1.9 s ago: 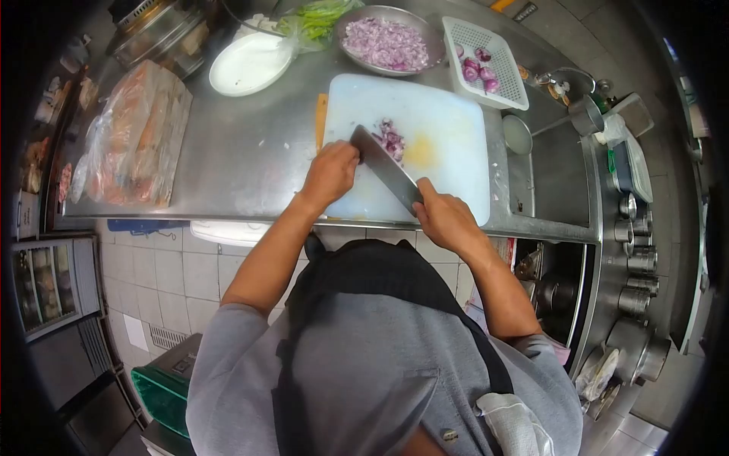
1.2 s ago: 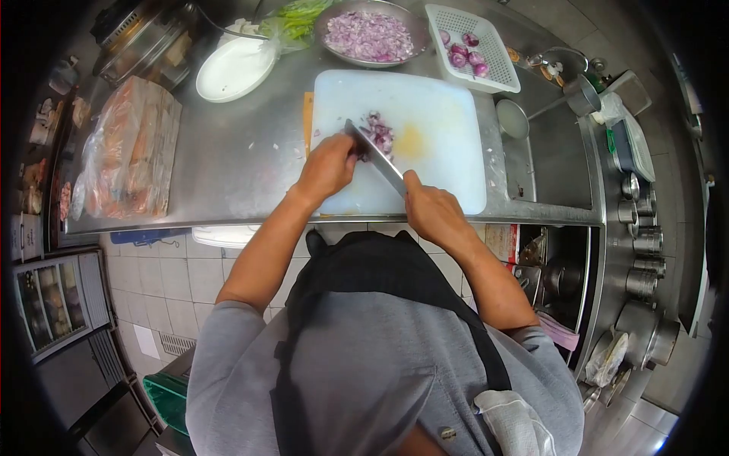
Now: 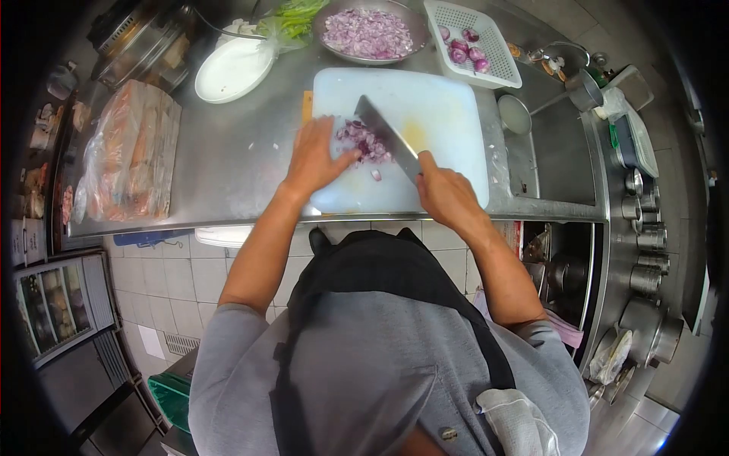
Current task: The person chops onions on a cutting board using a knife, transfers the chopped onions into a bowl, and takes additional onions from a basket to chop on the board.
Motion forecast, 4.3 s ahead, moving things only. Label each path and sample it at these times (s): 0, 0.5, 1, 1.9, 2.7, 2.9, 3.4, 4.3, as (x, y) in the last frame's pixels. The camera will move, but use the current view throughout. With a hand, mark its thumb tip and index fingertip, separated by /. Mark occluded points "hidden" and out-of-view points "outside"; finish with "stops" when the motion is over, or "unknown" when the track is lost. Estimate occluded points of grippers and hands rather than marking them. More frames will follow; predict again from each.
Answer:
steel cleaver: (390, 139) (392, 142) (402, 169) (392, 147) (443, 119) (414, 148) (478, 170) (364, 158)
pile of diced red onion: (366, 142) (372, 146) (371, 131) (377, 127) (378, 146) (383, 147) (382, 147) (357, 123)
left hand: (353, 152)/(333, 118) (375, 174)/(365, 132) (363, 168)/(361, 156) (360, 114)/(325, 82) (376, 154)/(378, 97) (382, 171)/(386, 117) (385, 166)/(384, 116) (370, 130)/(350, 105)
right hand: (423, 177)/(426, 170) (426, 178)/(429, 170) (437, 206)/(440, 196) (459, 163)/(442, 154) (466, 166)/(461, 149) (432, 191)/(434, 181) (477, 195)/(481, 201) (357, 180)/(360, 186)

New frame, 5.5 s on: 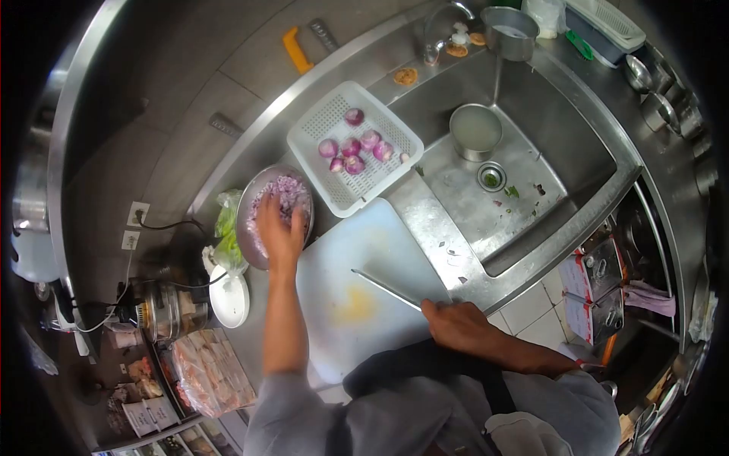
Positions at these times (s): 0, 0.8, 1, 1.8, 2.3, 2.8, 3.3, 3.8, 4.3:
steel cleaver: (390, 291) (407, 284) (358, 335) (336, 333) (310, 351) (330, 338) (330, 351) (329, 354) (327, 355)
peeled red onion: (383, 150) (283, 230) (231, 297) (304, 346) (306, 347) (312, 338) (311, 343) stops
left hand: (298, 207)/(277, 193) (298, 236)/(281, 205) (247, 309)/(223, 288) (307, 352)/(295, 340) (309, 351)/(301, 346) (316, 340)/(306, 333) (307, 345)/(305, 343) stops
right hand: (436, 321)/(434, 313) (438, 324)/(444, 317) (394, 365)/(399, 357) (369, 353)/(372, 349) (342, 364)/(343, 356) (363, 350)/(362, 341) (366, 365)/(366, 358) (362, 371)/(361, 364) (360, 374)/(360, 367)

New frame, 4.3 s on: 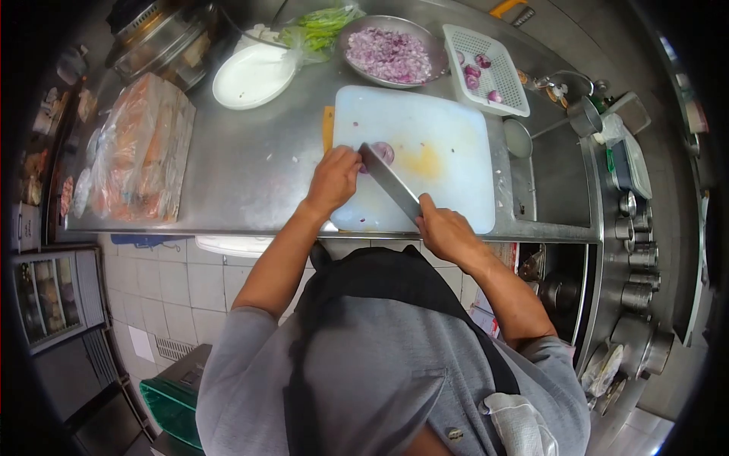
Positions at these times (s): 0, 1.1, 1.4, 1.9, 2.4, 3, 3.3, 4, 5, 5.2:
steel cleaver: (391, 181) (406, 172) (399, 173) (397, 176) (394, 177) (403, 174) (418, 171) (407, 181) (418, 177) (431, 182)
peeled red onion: (361, 164) (374, 162) (373, 163) (370, 165) (367, 167) (370, 168) (375, 165) (382, 170) stops
left hand: (357, 164)/(358, 160) (376, 165)/(375, 158) (374, 166)/(372, 158) (369, 167)/(369, 162) (367, 168)/(367, 165) (363, 173)/(364, 165) (366, 171)/(375, 156) (379, 176)/(383, 168) (362, 155)/(363, 148) (388, 137)/(393, 126)
right hand: (422, 219)/(427, 211) (443, 216)/(439, 204) (435, 212)/(431, 203) (433, 212)/(431, 203) (430, 209)/(430, 200) (432, 212)/(438, 201) (444, 211)/(450, 202) (440, 220)/(438, 211) (447, 218)/(451, 207) (460, 223)/(464, 212)

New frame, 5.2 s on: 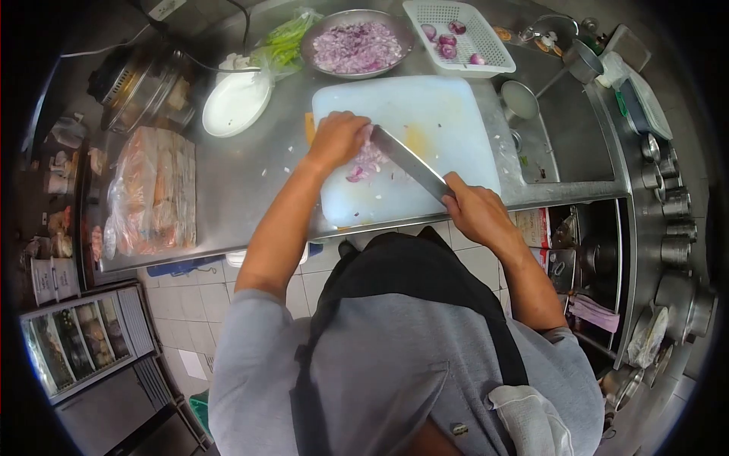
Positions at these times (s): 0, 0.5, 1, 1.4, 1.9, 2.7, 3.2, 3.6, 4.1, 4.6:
steel cleaver: (410, 163) (463, 151) (413, 180) (443, 165) (435, 163) (366, 163) (425, 83) (474, 164) (392, 196) (401, 141)
peeled red onion: (366, 164) (371, 153) (378, 154) (370, 165) (381, 162) (348, 144) (355, 35) hidden hidden hidden
red onion half: (366, 131) (386, 120) (386, 120) (386, 120) (386, 120) (386, 120) (386, 120) (386, 120) (345, 100) (338, 166)
left hand: (364, 129)/(367, 116) (371, 162)/(348, 133) (382, 176)/(346, 129) (373, 160)/(345, 117) (388, 184)/(370, 126) (371, 146)/(343, 127) (365, 24)/(348, 12) (368, 97)/(365, 72) (349, 106)/(347, 91) (344, 190)/(338, 177)
right hand: (450, 199)/(452, 187) (497, 187)/(496, 171) (455, 207)/(444, 196) (494, 193)/(484, 182) (459, 207)/(462, 205) (366, 196)/(370, 200) (430, 123)/(434, 124) (484, 209)/(493, 206) (434, 229)/(439, 219) (442, 177)/(447, 171)

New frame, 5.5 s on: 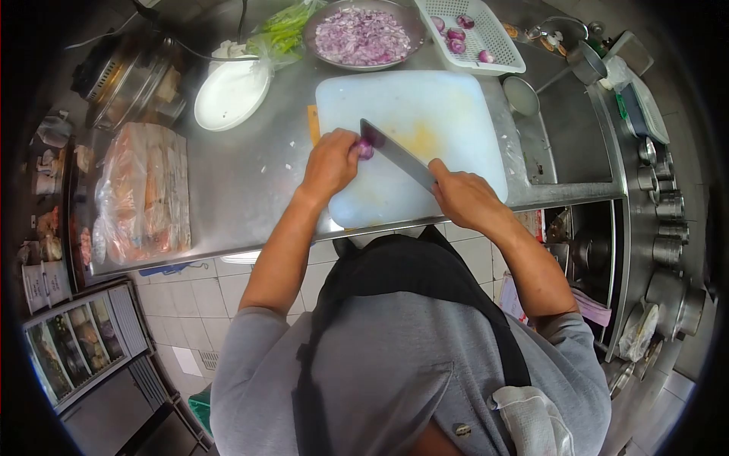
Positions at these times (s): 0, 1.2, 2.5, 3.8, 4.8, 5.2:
steel cleaver: (399, 155) (391, 161) (406, 149) (380, 160) (395, 161) (386, 170)
right hand: (439, 187)/(443, 179) (435, 201)/(436, 188) (444, 186)/(448, 177) (416, 197)/(423, 188) (435, 201)/(440, 190) (419, 203)/(424, 192)

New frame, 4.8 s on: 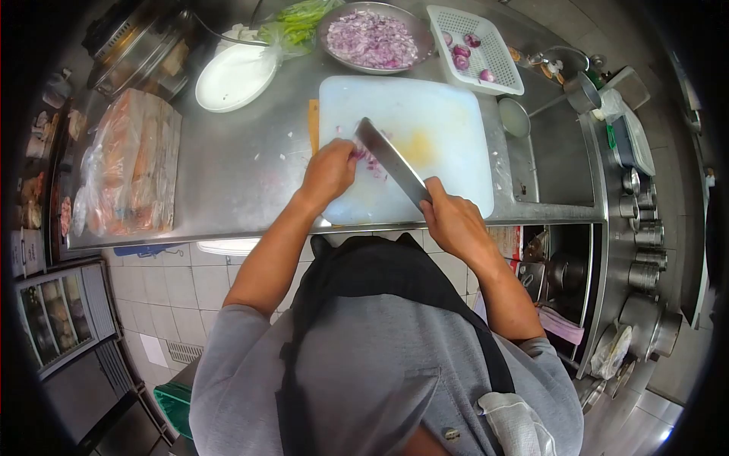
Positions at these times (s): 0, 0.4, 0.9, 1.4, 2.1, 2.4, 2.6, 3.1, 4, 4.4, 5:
steel cleaver: (393, 162) (382, 170) (416, 161) (413, 167) (437, 170) (431, 174) (429, 175) (435, 173) (449, 155) (404, 149) (411, 180)
red onion half: (363, 157) (360, 154) (366, 151) (373, 149) (402, 157) (400, 155) (398, 156) (385, 155) (385, 155) (392, 163) (400, 167)
left hand: (352, 158)/(353, 152) (353, 159)/(352, 153) (336, 150)/(338, 136) (371, 154)/(367, 139) (398, 170)/(399, 150) (398, 166)/(402, 158) (397, 167)/(399, 158) (388, 172)/(378, 138) (377, 125)/(345, 91) (398, 207)/(388, 143) (415, 181)/(402, 137)
right hand: (428, 204)/(434, 194) (410, 206)/(417, 196) (449, 203)/(452, 193) (446, 212)/(443, 194) (459, 218)/(462, 208) (459, 218)/(459, 212) (454, 219)/(457, 214) (461, 217)/(463, 206) (494, 184)/(485, 167) (440, 186)/(438, 177) (408, 211)/(411, 216)

